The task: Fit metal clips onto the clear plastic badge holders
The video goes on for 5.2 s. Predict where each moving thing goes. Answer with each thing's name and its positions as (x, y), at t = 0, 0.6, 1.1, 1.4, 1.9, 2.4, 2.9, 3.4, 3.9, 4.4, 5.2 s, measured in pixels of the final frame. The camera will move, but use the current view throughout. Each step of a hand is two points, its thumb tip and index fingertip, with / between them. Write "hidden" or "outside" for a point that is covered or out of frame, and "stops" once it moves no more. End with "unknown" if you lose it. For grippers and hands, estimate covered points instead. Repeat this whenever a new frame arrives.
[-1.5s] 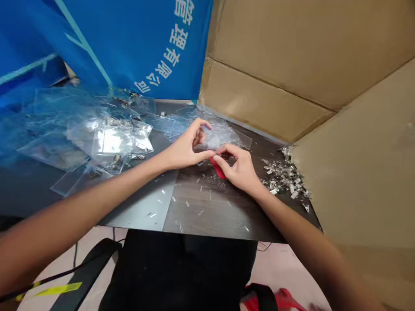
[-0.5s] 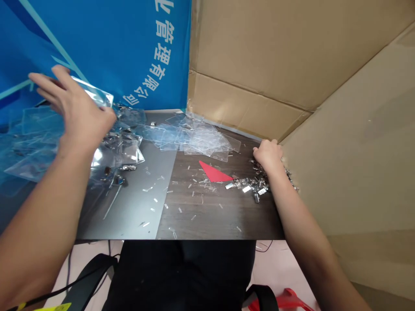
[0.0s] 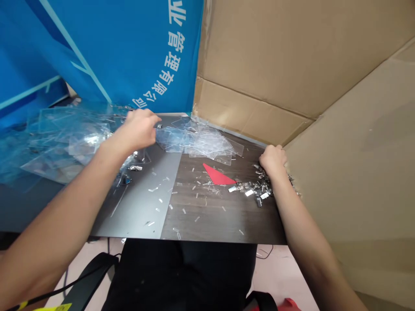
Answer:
heap of clear badge holders with clips: (75, 145) (75, 145) (75, 145) (75, 145) (66, 145) (69, 151) (68, 151) (70, 149) (66, 149) (66, 149) (76, 154)
left hand: (154, 130)/(157, 122) (150, 137)/(148, 137) (145, 144)/(147, 131) (148, 137)/(149, 135) (121, 111)/(115, 106) (87, 100)/(83, 94) (100, 102)/(79, 92) (132, 109)/(121, 107) (174, 147)/(178, 139) (174, 132)/(176, 132) (128, 191)/(79, 169)
right hand: (267, 156)/(269, 153) (263, 155)/(267, 154) (262, 154)/(266, 153) (260, 154)/(266, 153) (259, 153)/(265, 152) (258, 153)/(265, 153) (257, 153)/(264, 153) (265, 156)/(264, 153) (266, 155)/(264, 152) (264, 156)/(263, 153) (261, 156)/(260, 154)

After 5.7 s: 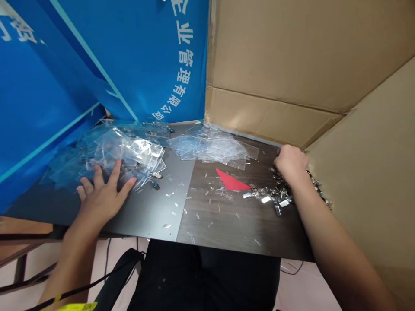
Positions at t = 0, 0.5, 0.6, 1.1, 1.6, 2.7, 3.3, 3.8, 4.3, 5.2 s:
heap of clear badge holders with clips: (110, 155) (111, 157) (110, 156) (105, 157) (118, 162) stops
clear plastic badge holder: hidden hidden hidden hidden hidden (193, 150) (190, 147) (216, 179) (220, 176) (211, 172)
small metal clip: hidden hidden hidden hidden hidden hidden (263, 151) (232, 176) (233, 170) (228, 167)
left hand: (135, 173)/(117, 162) (123, 178)/(101, 162) (119, 179)/(101, 162) (166, 150)/(165, 145) (169, 152)/(181, 145) (188, 154)/(194, 145) (186, 141)/(190, 143) (209, 167)/(210, 169) (213, 171)/(221, 147) (213, 166)/(212, 161)
right hand: (281, 160)/(278, 155) (282, 159)/(279, 152) (282, 158)/(278, 152) (281, 158)/(277, 153) (281, 159)/(276, 153) (278, 161)/(274, 155) (265, 151)/(261, 151) (222, 163)/(227, 171) (219, 162)/(224, 174) (225, 171)/(218, 164)

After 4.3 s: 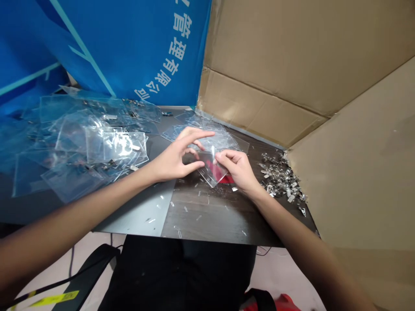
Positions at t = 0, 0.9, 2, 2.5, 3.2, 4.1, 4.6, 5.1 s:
clear plastic badge holder: (213, 168) (202, 164) (201, 161) (201, 164) (198, 165) (195, 170) (195, 172) (196, 164)
small metal clip: (227, 162) (221, 159) (214, 169) (209, 166) stops
left hand: (205, 162)/(216, 137) (204, 157)/(203, 151) (209, 150)/(205, 157) (205, 162)/(197, 153) (213, 160)/(199, 150) (209, 165)/(194, 157) (211, 161)/(193, 161) (210, 167)/(206, 161)
right hand: (213, 153)/(216, 166) (218, 163)/(210, 156) (209, 164)/(213, 169) (206, 163)/(207, 177) (202, 166)/(210, 169) (203, 165)/(214, 172) (206, 165)/(215, 173) (210, 164)/(208, 164)

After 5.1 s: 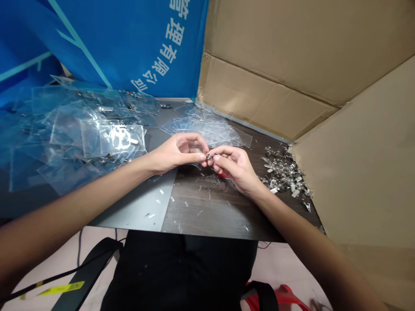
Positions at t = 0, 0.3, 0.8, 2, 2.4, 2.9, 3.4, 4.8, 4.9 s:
clear plastic badge holder: (196, 157) (196, 156) (196, 145) (68, 86) hidden hidden hidden hidden hidden
small metal clip: (209, 157) (209, 157) (211, 146) hidden hidden hidden hidden hidden hidden
clear plastic badge holder: hidden hidden hidden hidden hidden (179, 130) (169, 139) (204, 149) (207, 148)
small metal clip: hidden hidden hidden hidden hidden hidden (258, 142) (231, 152) (230, 154)
left hand: (211, 160)/(207, 155) (211, 161)/(202, 154) (208, 150)/(198, 145) (101, 84)/(79, 71) (136, 98)/(138, 100) (177, 136)/(172, 125) (176, 127)/(166, 119) (195, 121)/(198, 126) (203, 130)/(199, 126)
right hand: (210, 158)/(208, 158) (210, 156)/(209, 157) (217, 149)/(217, 145) (267, 148)/(268, 146) (271, 143)/(270, 144) (270, 144)/(266, 144) (268, 140)/(264, 145) (212, 148)/(221, 159) (212, 150)/(220, 160)

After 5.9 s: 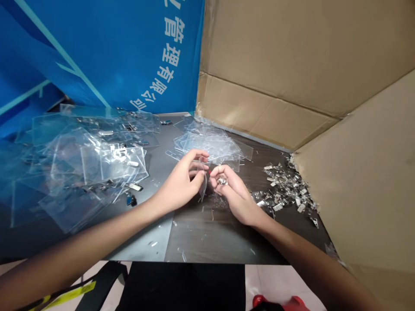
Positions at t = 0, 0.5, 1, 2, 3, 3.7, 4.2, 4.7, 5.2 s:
clear plastic badge holder: (202, 181) (201, 179) (203, 179) (202, 178) (203, 179) (202, 174) (201, 168) (205, 179) (166, 136)
small metal clip: (222, 181) (214, 180) (214, 175) (212, 180) (213, 177) (216, 173) (217, 174) (217, 173) (187, 138)
left hand: (206, 175)/(208, 159) (209, 171)/(211, 155) (210, 167)/(204, 152) (203, 178)/(214, 157) (214, 175)/(213, 155) (215, 175)/(209, 151) (216, 175)/(205, 147) (218, 179)/(203, 144) (182, 139)/(163, 107)
right hand: (217, 185)/(211, 179) (210, 176)/(210, 178) (215, 173)/(214, 169) (204, 184)/(210, 184) (211, 181)/(213, 173) (211, 181)/(214, 170) (208, 185)/(214, 171) (211, 177)/(216, 171) (213, 172)/(218, 160)

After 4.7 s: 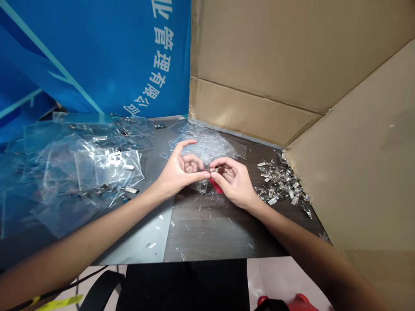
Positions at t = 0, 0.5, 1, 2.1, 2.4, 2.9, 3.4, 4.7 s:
clear plastic badge holder: (200, 177) (161, 138) (71, 115) hidden hidden hidden hidden hidden
small metal clip: (211, 171) (181, 139) (103, 127) hidden hidden hidden hidden hidden
clear plastic badge holder: hidden hidden hidden hidden hidden (190, 151) (188, 148) (202, 173)
small metal clip: hidden hidden hidden hidden hidden hidden (259, 159) (225, 172)
left hand: (212, 176)/(197, 144) (176, 140)/(156, 111) (117, 109)/(112, 93) (153, 155)/(160, 146) (160, 154)/(168, 144) (180, 151)/(182, 156) (182, 142)/(185, 145) (201, 170)/(202, 143)
right hand: (206, 175)/(211, 169) (208, 171)/(213, 159) (212, 173)/(209, 170) (220, 169)/(217, 171) (220, 169)/(216, 171) (241, 158)/(242, 156) (263, 165)/(258, 160) (210, 172)/(211, 179)

